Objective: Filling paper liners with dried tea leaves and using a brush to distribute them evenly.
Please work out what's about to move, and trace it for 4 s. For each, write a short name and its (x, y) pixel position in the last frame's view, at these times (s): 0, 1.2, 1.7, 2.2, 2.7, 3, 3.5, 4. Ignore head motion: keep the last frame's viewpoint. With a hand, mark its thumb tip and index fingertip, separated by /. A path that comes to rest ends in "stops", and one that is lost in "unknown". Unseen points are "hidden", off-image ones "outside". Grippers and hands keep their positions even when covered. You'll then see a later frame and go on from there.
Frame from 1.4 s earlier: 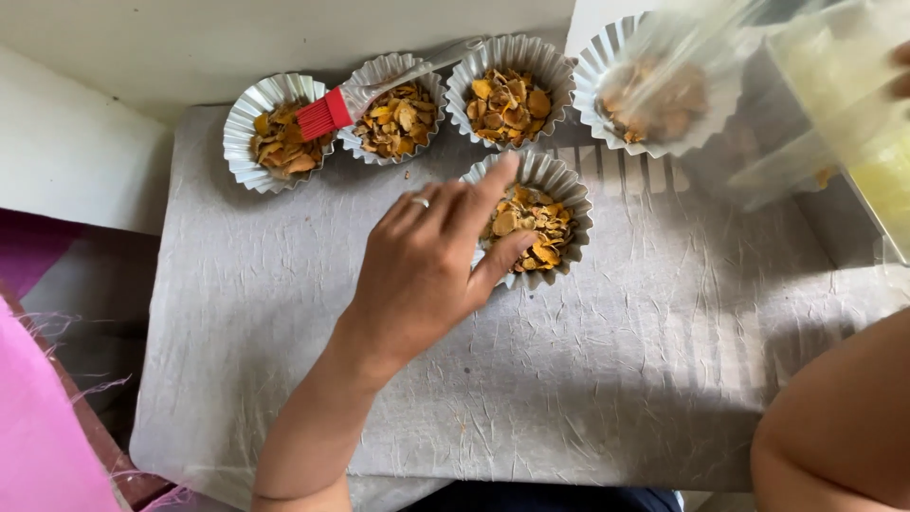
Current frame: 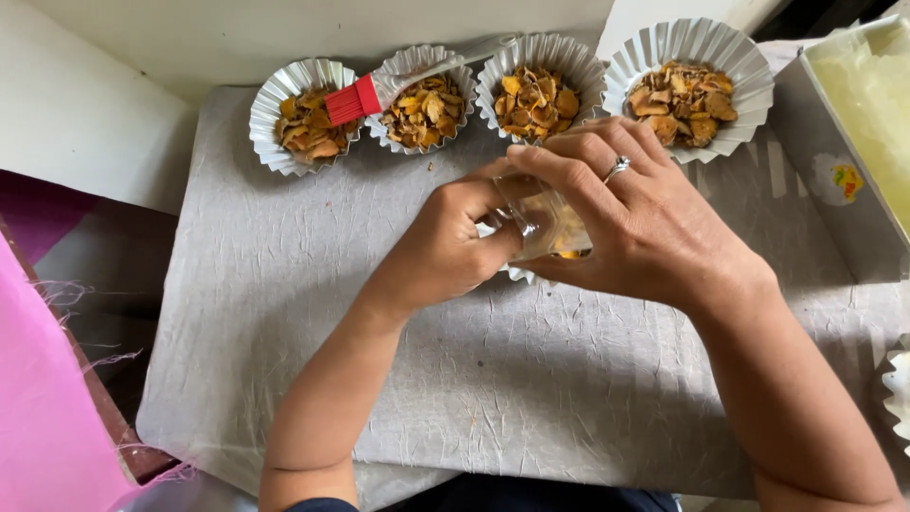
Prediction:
small clear plastic bag: (545, 216) (575, 177) (643, 168) (604, 188) (585, 182) (561, 194) stops
bunch of dried orange-brown slices: (557, 235) (557, 235) (562, 224) (550, 233) (526, 196) (519, 189) (513, 191) (508, 191)
left hand: (546, 224)/(563, 199) (529, 189)/(529, 188) (563, 262)/(569, 201) (516, 244)/(523, 238) (536, 204)/(538, 176) (542, 206)/(529, 184) (529, 188)/(514, 198) (543, 184)/(526, 179)
right hand: (522, 255)/(523, 148) (556, 231)/(548, 123) (644, 222)/(609, 123) (607, 241)/(569, 148) (585, 239)/(570, 132) (561, 238)/(544, 140) (559, 240)/(546, 135) (550, 250)/(539, 142)

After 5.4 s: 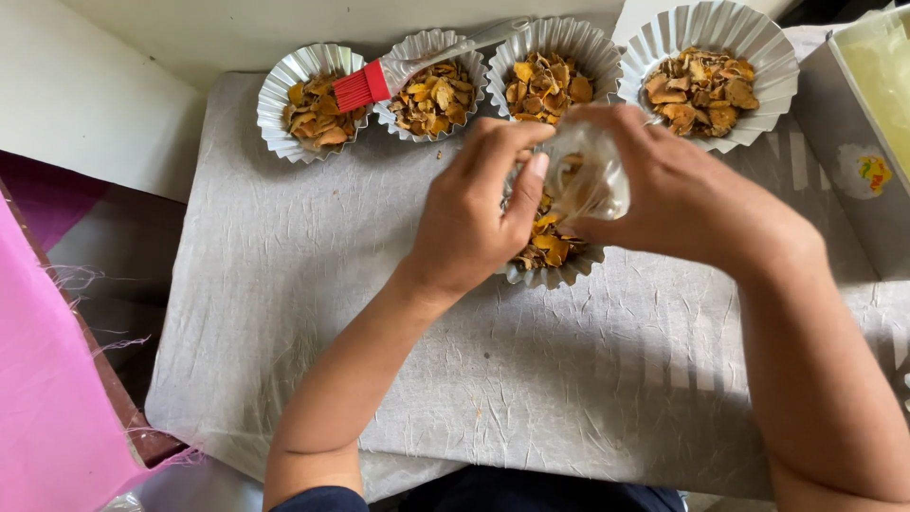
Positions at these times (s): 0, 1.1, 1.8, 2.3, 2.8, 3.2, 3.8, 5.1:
small clear plastic bag: (586, 174) (624, 183) (618, 185) (603, 189) (585, 185) (565, 193) (568, 200) (576, 178)
bunch of dried orange-brown slices: (576, 182) (642, 199) (638, 199) (620, 207) (590, 208) (566, 209) (560, 209) (579, 186)
left hand: (536, 163)/(543, 136) (552, 256)/(573, 204) (559, 236)/(551, 221) (550, 211)/(542, 208) (547, 180)/(539, 191) (555, 204)/(546, 189) (536, 201)/(539, 166) (567, 234)/(554, 181)
right hand: (575, 237)/(575, 121) (625, 236)/(624, 142) (626, 243)/(614, 154) (609, 241)/(599, 154) (594, 242)/(591, 141) (576, 240)/(567, 143) (576, 252)/(561, 154) (566, 239)/(572, 133)

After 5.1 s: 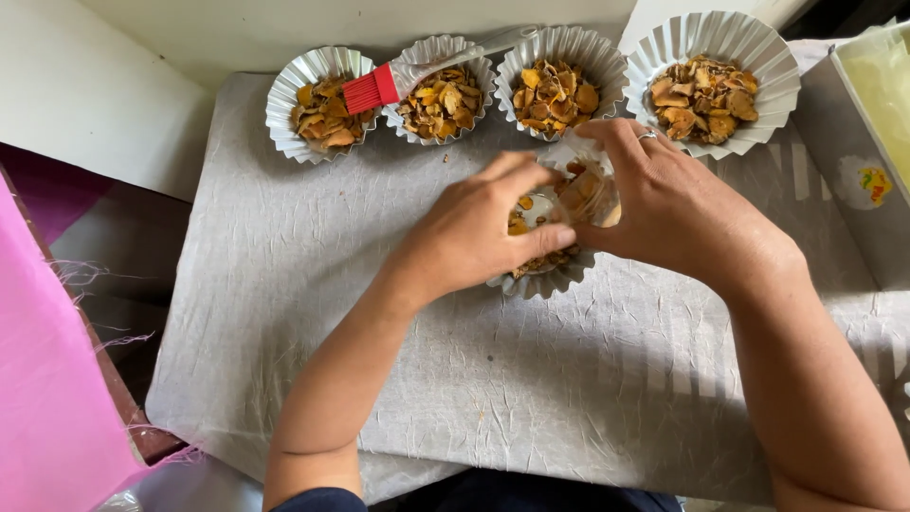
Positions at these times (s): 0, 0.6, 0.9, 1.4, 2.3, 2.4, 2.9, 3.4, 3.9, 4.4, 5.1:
small clear plastic bag: (583, 185) (585, 164) (530, 89) (541, 89) (547, 109) (550, 106) (559, 133) (600, 155) (584, 174) (579, 176) (564, 186)
bunch of dried orange-brown slices: (586, 192) (581, 173) (536, 115) (546, 114) (548, 136) (550, 134) (566, 151) (611, 165) (596, 183) (592, 187) (572, 186)
left hand: (574, 240)/(561, 187) (556, 203)/(561, 195) (490, 138)/(504, 117) (490, 139)/(504, 123) (510, 160)/(486, 163) (510, 162)/(499, 139) (543, 188)/(550, 177) (518, 179)/(519, 165) (486, 238)/(526, 215) (487, 228)/(513, 226) (535, 204)/(527, 189)
right hand: (572, 244)/(580, 140) (562, 226)/(574, 96) (646, 118)/(642, 88) (623, 118)/(639, 120) (630, 119)/(637, 127) (634, 115)/(643, 123) (589, 192)/(654, 62) (577, 220)/(596, 105) (575, 230)/(578, 131) (571, 232)/(575, 131) (569, 219)/(558, 136)

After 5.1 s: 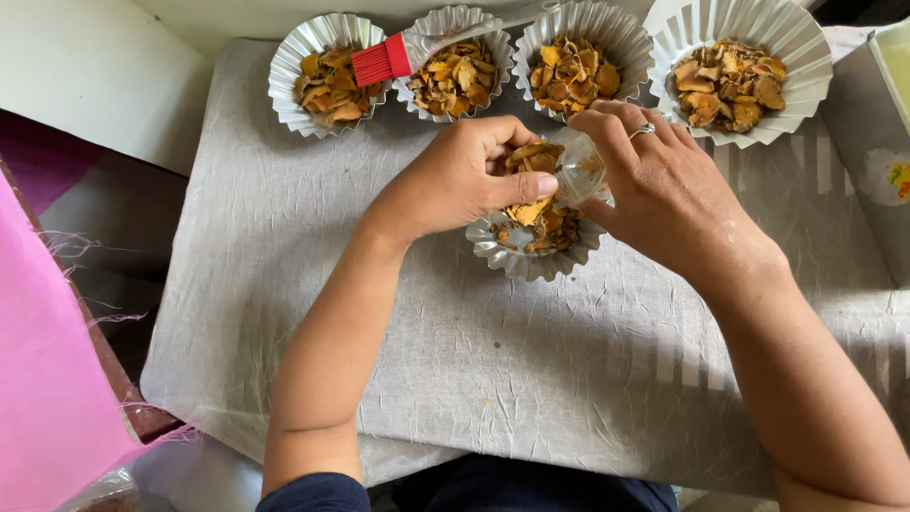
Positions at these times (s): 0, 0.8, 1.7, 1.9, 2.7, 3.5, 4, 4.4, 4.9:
bunch of dried orange-brown slices: (591, 171) (581, 180) (578, 173) (576, 173) (569, 172) (573, 169) (572, 170) (574, 176) (589, 166)
left hand: (556, 187)/(547, 171) (565, 157)/(547, 148) (566, 194)/(549, 115) (548, 191)/(538, 110) (546, 135)/(529, 160) (556, 162)/(563, 157) (549, 156)/(533, 167) (555, 168)/(543, 164) (594, 201)/(594, 154)
right hand: (585, 205)/(581, 117) (570, 221)/(576, 115) (566, 213)/(581, 107) (569, 217)/(580, 105) (569, 219)/(578, 109) (564, 220)/(574, 114) (567, 224)/(571, 111) (563, 222)/(564, 112) (597, 203)/(591, 91)

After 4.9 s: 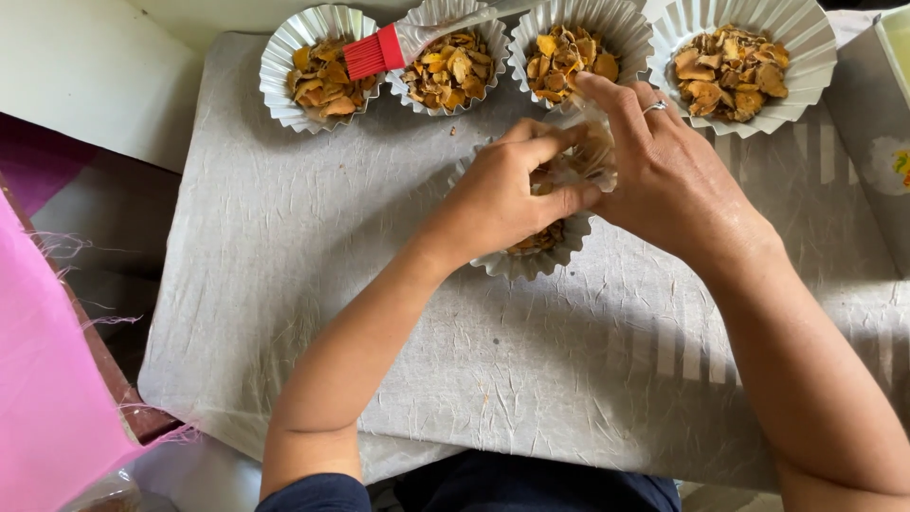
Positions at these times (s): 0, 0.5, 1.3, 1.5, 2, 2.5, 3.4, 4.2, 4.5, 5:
small clear plastic bag: (586, 154) (613, 139) (634, 133) (631, 136) (612, 106) (632, 126) (639, 134) (605, 167) (579, 172) (573, 174)
bunch of dried orange-brown slices: (586, 158) (621, 167) (642, 158) (639, 160) (625, 124) (627, 132) (634, 136) (607, 170) (590, 172) (582, 173)
left hand: (591, 194)/(591, 145) (580, 172)/(591, 127) (584, 187)/(595, 150) (584, 183)/(589, 172) (582, 162)/(590, 139) (529, 196)/(545, 168) (534, 234)/(546, 186) (519, 200)/(527, 196) (528, 176)/(522, 173) (552, 169)/(541, 151)
right hand: (594, 195)/(588, 81) (631, 117)/(624, 126) (648, 98)/(647, 109) (640, 104)/(642, 109) (576, 195)/(632, 23) (615, 195)/(643, 89) (627, 199)/(642, 93) (607, 226)/(593, 109) (590, 217)/(575, 126) (575, 212)/(570, 121)

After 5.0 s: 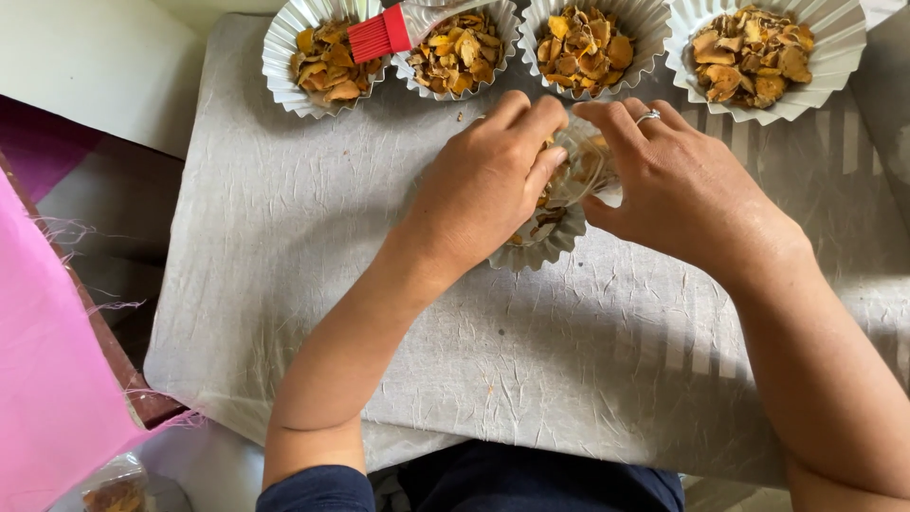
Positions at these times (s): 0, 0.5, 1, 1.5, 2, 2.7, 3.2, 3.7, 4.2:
small clear plastic bag: (583, 162) (581, 160) (589, 158) (602, 147) (606, 157) (627, 166) (635, 163) (630, 149) (652, 146)
bunch of dried orange-brown slices: (591, 162) (588, 161) (589, 158) (602, 153) (606, 172) (635, 185) (641, 180) (638, 167) (659, 160)
left hand: (561, 157)/(550, 138) (562, 128)/(547, 114) (541, 148)/(566, 125) (568, 171)/(576, 136) (562, 160)/(582, 121) (602, 200)/(594, 173) (597, 184)/(594, 174) (600, 188)/(602, 168) (507, 205)/(514, 186)
right hand: (584, 203)/(581, 108) (580, 204)/(578, 101) (586, 202)/(585, 96) (594, 200)/(592, 85) (639, 129)/(624, 97) (637, 99)/(634, 104) (644, 90)/(646, 96) (646, 87)/(654, 97) (669, 98)/(663, 103)

